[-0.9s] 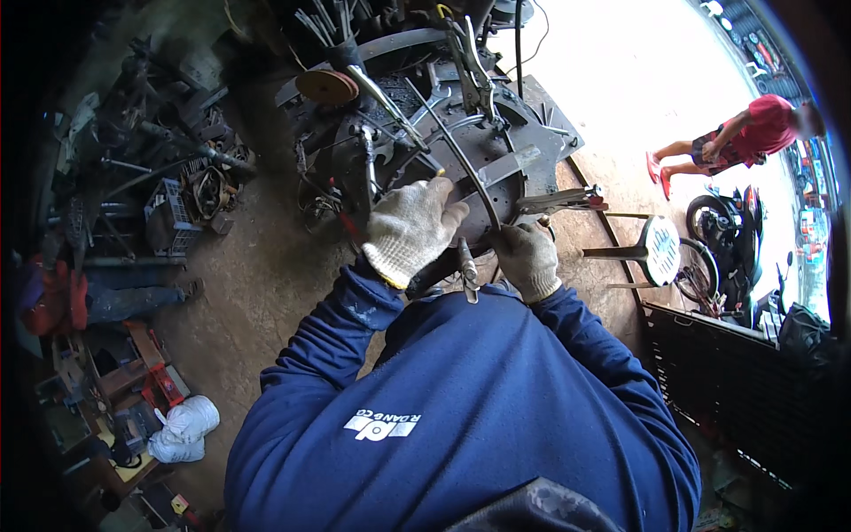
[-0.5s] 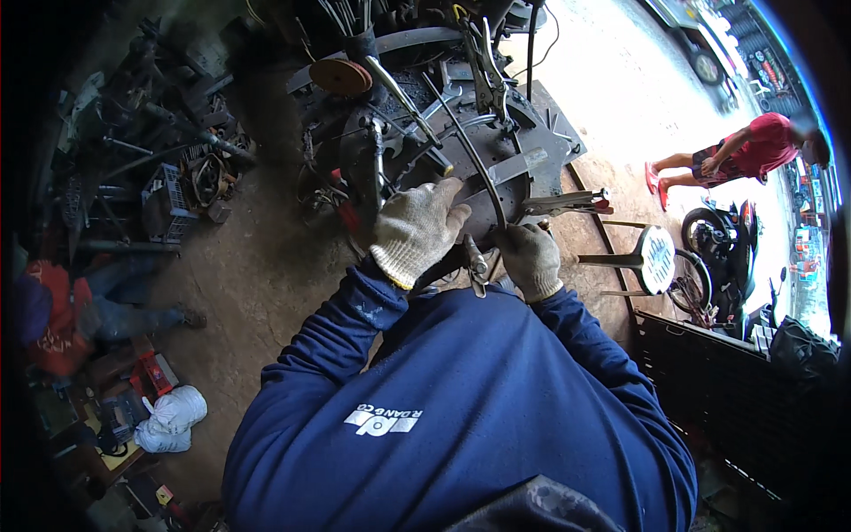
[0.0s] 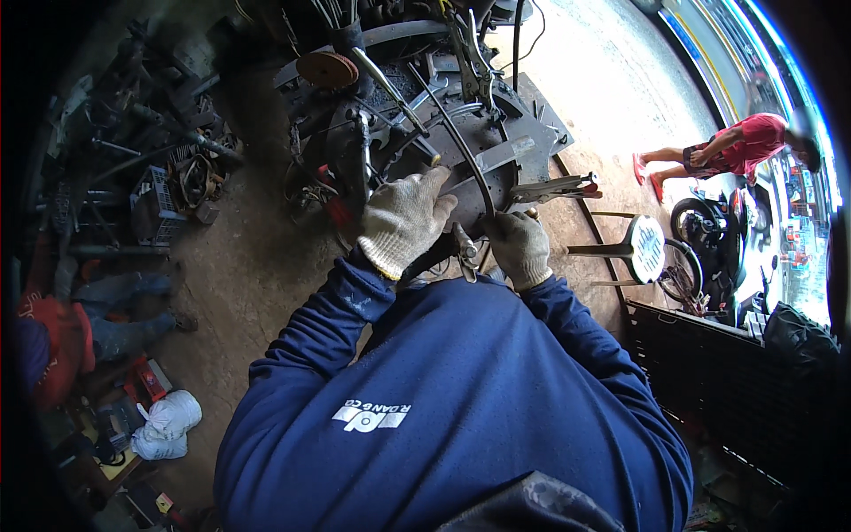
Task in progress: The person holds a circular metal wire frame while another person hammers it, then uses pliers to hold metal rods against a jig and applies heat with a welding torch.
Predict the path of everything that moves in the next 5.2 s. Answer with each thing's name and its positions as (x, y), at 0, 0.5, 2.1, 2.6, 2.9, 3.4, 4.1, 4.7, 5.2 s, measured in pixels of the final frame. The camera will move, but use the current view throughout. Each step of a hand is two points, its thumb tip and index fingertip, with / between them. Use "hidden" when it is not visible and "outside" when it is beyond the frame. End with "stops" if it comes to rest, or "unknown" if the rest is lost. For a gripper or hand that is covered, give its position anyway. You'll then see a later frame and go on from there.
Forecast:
thin curved metal rod: (457, 138) (457, 138) (551, 99) (493, 241) (475, 204) (484, 133) (477, 180) (639, 159) (549, 244)
left hand: (450, 199)/(442, 173) (449, 196)/(441, 171) (502, 167)/(518, 145) (478, 250)/(492, 229) (421, 216)/(432, 193) (361, 175)/(367, 153) (388, 188)/(398, 176) (408, 185)/(406, 167) (462, 176)/(475, 151)
right hand: (485, 223)/(489, 223) (484, 222)/(487, 221) (527, 232)/(535, 197) (518, 252)/(517, 229) (538, 232)/(537, 214) (556, 209)/(551, 200) (541, 232)/(538, 220) (619, 236)/(610, 222) (548, 275)/(546, 279)

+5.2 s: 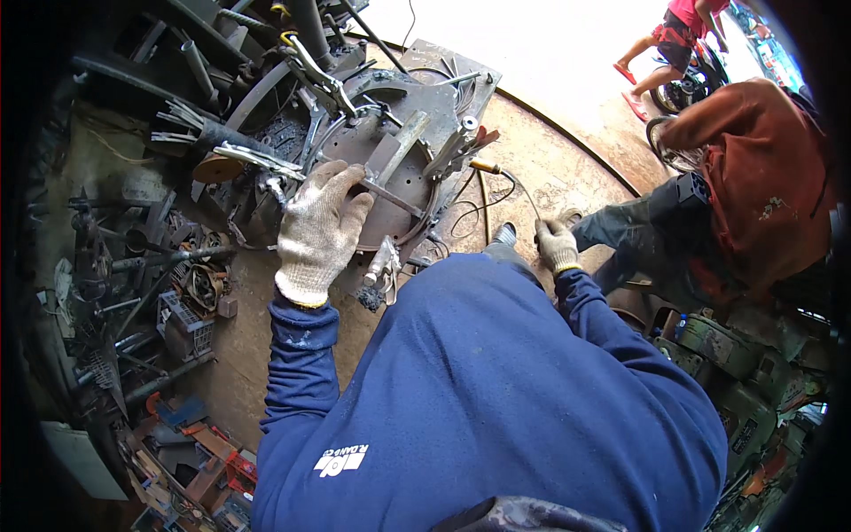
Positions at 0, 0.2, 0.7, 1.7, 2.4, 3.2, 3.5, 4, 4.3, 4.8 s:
thin curved metal rod: (524, 190) (539, 230) (529, 213) (548, 162) (538, 166) (453, 82) (427, 98) (427, 111) hidden hidden
left hand: (360, 197)/(357, 168) (369, 198)/(363, 170) (363, 190)/(360, 172) (340, 213)/(312, 203) (343, 194)/(315, 207) (322, 219)/(313, 236) (327, 227)/(317, 243) (321, 227)/(306, 249) (322, 218)/(304, 239) (474, 228)/(456, 210)
right hand: (537, 222)/(538, 226) (549, 258)/(552, 261) (543, 247)/(546, 250) (565, 182)/(565, 186) (556, 186)/(554, 193) (482, 87)/(479, 91) (447, 95)/(442, 98) (447, 99)/(435, 101) (495, 103)/(481, 93) (579, 173)/(576, 167)

